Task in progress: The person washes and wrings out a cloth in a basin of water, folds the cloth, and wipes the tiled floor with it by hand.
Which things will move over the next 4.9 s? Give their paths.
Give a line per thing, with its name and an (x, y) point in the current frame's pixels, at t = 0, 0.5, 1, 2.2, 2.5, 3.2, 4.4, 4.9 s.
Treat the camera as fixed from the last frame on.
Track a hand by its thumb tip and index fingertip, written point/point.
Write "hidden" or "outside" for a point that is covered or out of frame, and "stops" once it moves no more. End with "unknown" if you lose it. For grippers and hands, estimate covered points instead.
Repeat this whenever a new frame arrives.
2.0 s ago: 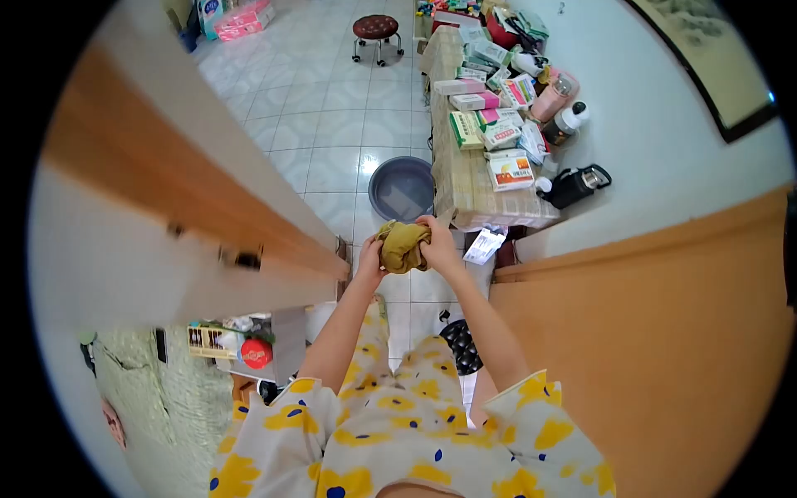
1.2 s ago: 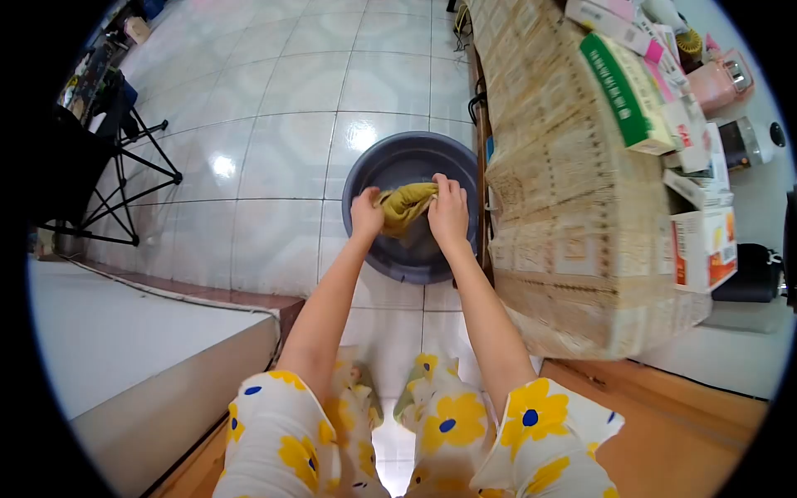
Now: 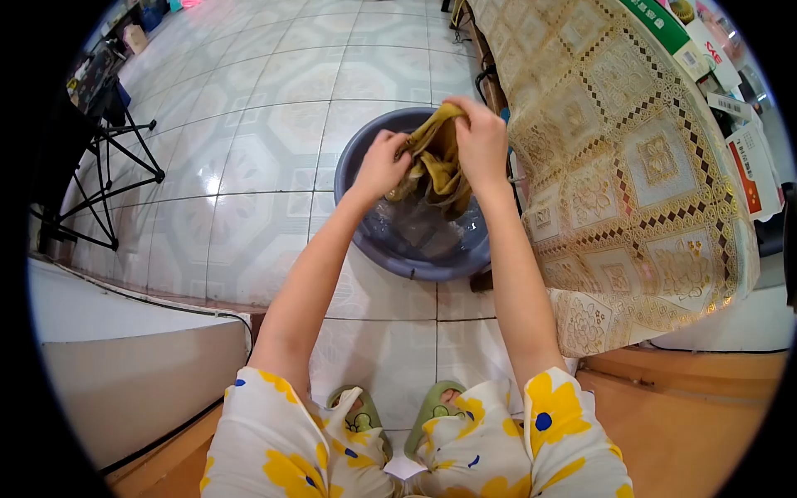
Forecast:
mustard-yellow cloth: (435, 162) (432, 159) (414, 202) (437, 140) (425, 159) (410, 181) (410, 193) (410, 182)
left hand: (408, 155)/(410, 136) (413, 113)/(412, 109) (404, 235)/(401, 189) (454, 141)/(441, 105) (421, 165)/(420, 135) (390, 211)/(406, 171) (396, 215)/(414, 176) (394, 192)/(404, 165)
right hand: (460, 114)/(451, 101) (466, 98)/(465, 88) (433, 225)/(422, 185) (450, 108)/(447, 88) (447, 139)/(450, 125) (416, 208)/(423, 176) (420, 202)/(430, 176) (420, 197)/(420, 167)

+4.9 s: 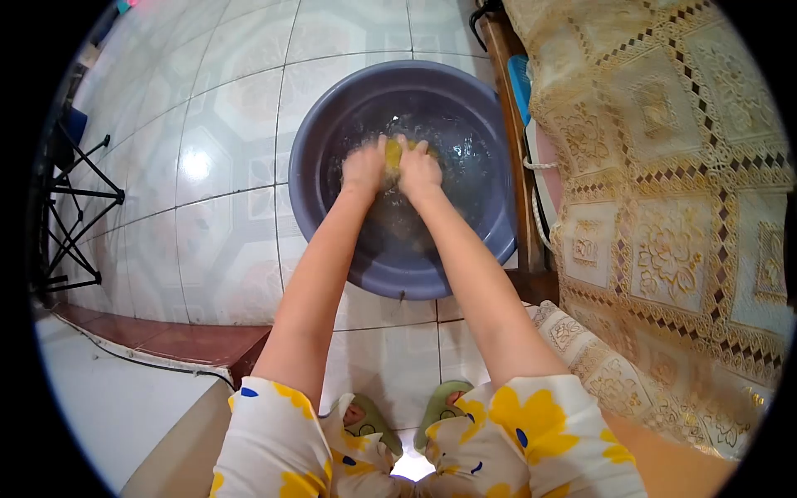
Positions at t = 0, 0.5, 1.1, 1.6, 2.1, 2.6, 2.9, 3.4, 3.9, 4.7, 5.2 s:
mustard-yellow cloth: (392, 157) (396, 191) (387, 101) (411, 136) (431, 165) (428, 202) (422, 184) (377, 161) (405, 183) (440, 200) (412, 175)
left hand: (374, 172)/(382, 136) (366, 211)/(375, 156) (442, 175)/(389, 89) (377, 129)/(375, 101) (425, 211)/(425, 148) (414, 255)/(470, 177) (449, 219)/(430, 169) (338, 126)/(352, 130) (394, 149)/(425, 148) (411, 242)/(490, 188) (439, 168)/(420, 152)
right hand: (407, 176)/(404, 137) (443, 174)/(423, 162) outside (440, 152)/(461, 156) (454, 159)/(419, 140) (415, 165)/(387, 148) (446, 139)/(405, 138) (389, 143)/(408, 128) (394, 181)/(394, 158) (455, 141)/(416, 134) (421, 139)/(405, 129)

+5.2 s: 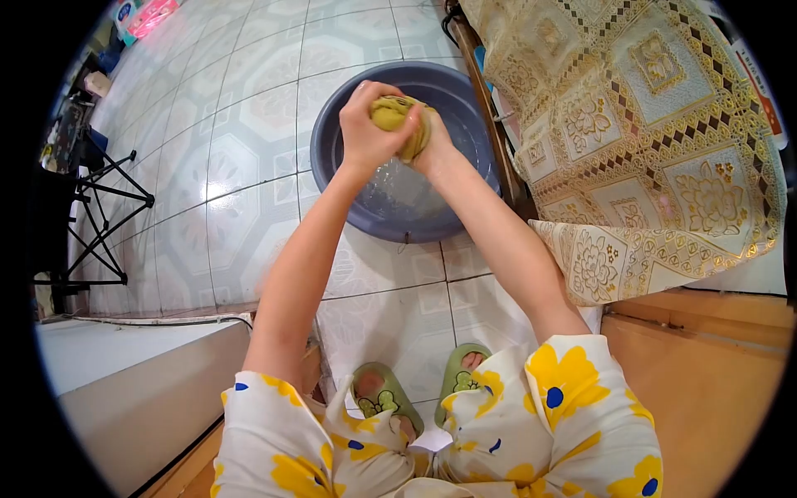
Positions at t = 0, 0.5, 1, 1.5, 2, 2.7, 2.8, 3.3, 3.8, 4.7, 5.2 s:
mustard-yellow cloth: (400, 124) (385, 123) (395, 149) (400, 130) (382, 98) (375, 171) (380, 161) (398, 118) (435, 114) (396, 131) (392, 164)
left hand: (414, 110)/(400, 100) (360, 103)/(368, 110) (370, 126)/(375, 132) (384, 94)/(388, 106) (377, 77)/(398, 68) (405, 130)/(406, 138) (398, 121)/(404, 129) (387, 103)/(381, 80) (456, 157)/(459, 143) (375, 118)/(393, 116) (389, 140)/(418, 150)
right hand: (406, 105)/(393, 99) (399, 104)/(404, 98) (402, 137)/(404, 123) (420, 105)/(398, 106) (372, 74)/(389, 69) (375, 172)/(373, 164) (382, 160)/(383, 151) (446, 112)/(413, 114) (471, 90)/(416, 74) (406, 112)/(411, 99) (402, 150)/(404, 141)

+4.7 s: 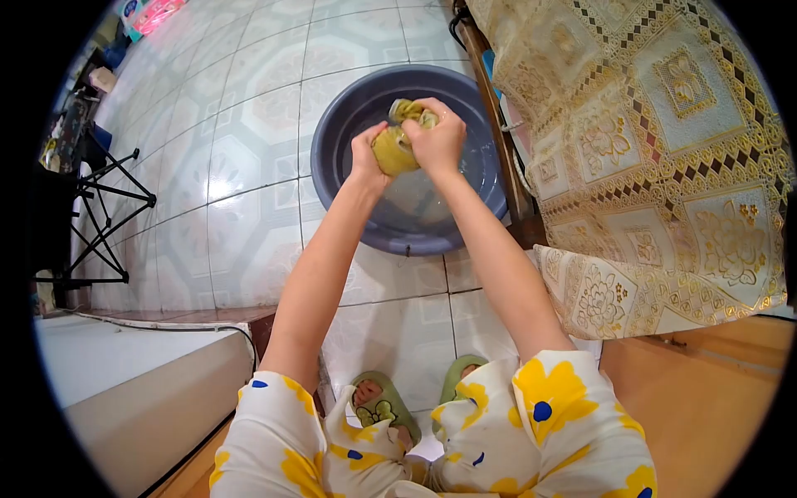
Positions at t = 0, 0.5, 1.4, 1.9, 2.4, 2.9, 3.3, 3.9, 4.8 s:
mustard-yellow cloth: (400, 139) (394, 175) (400, 162) hidden hidden hidden hidden hidden hidden
left hand: (378, 125)/(397, 123) (393, 149)/(422, 159) (383, 133)/(396, 134) unknown
right hand: (409, 120)/(415, 106) (405, 161)/(407, 152) (433, 138)/(442, 127) unknown

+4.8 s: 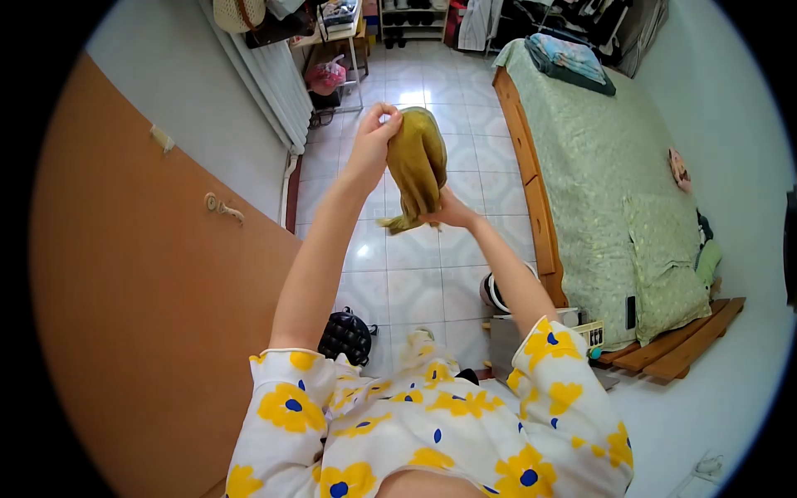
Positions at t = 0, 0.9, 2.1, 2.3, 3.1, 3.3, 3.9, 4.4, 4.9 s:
mustard-yellow cloth: (416, 168) (342, 150) (428, 127) (412, 119) (422, 121) (452, 110) (493, 100) (490, 94) (451, 94)
left hand: (398, 113)/(398, 115) (265, 100)/(272, 92) (422, 119)/(420, 101) (392, 111)/(392, 99) (351, 106)/(356, 100) (380, 106)/(385, 102) (414, 86)/(412, 82) (433, 55)/(432, 59) (446, 81)/(453, 87)
right hand: (420, 218)/(423, 174) (428, 68)/(403, 65) (436, 115)/(438, 112) (425, 110)/(426, 112) (493, 80)/(487, 80) (510, 78)/(500, 76) (545, 79)/(537, 77) (544, 85)/(552, 68) (454, 106)/(445, 89)

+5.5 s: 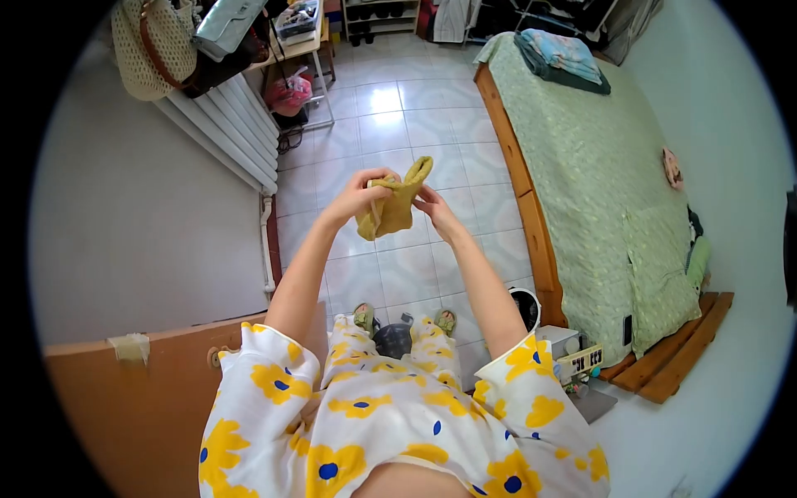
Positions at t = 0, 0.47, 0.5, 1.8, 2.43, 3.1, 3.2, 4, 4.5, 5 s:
mustard-yellow cloth: (391, 203) (438, 223) (442, 224) (359, 231) (330, 252) (314, 252) (311, 256) (310, 263) (318, 269) (293, 275)
left hand: (390, 192)/(399, 187) (400, 200)/(400, 190) (401, 200)/(400, 190) (344, 226)/(344, 221) (314, 255)/(311, 251) (305, 265)/(302, 265) (304, 272)/(301, 272) (308, 271)/(297, 271) (324, 274)/(311, 283) (295, 278)/(288, 293)
right hand: (416, 202)/(413, 184) (460, 208)/(449, 200) (464, 207)/(452, 199) (370, 224)/(367, 219) (338, 239)/(340, 238) (312, 238)/(311, 235) (306, 244)/(304, 240) (316, 266)/(307, 253) (324, 271)/(313, 264) (294, 278)/(284, 274)

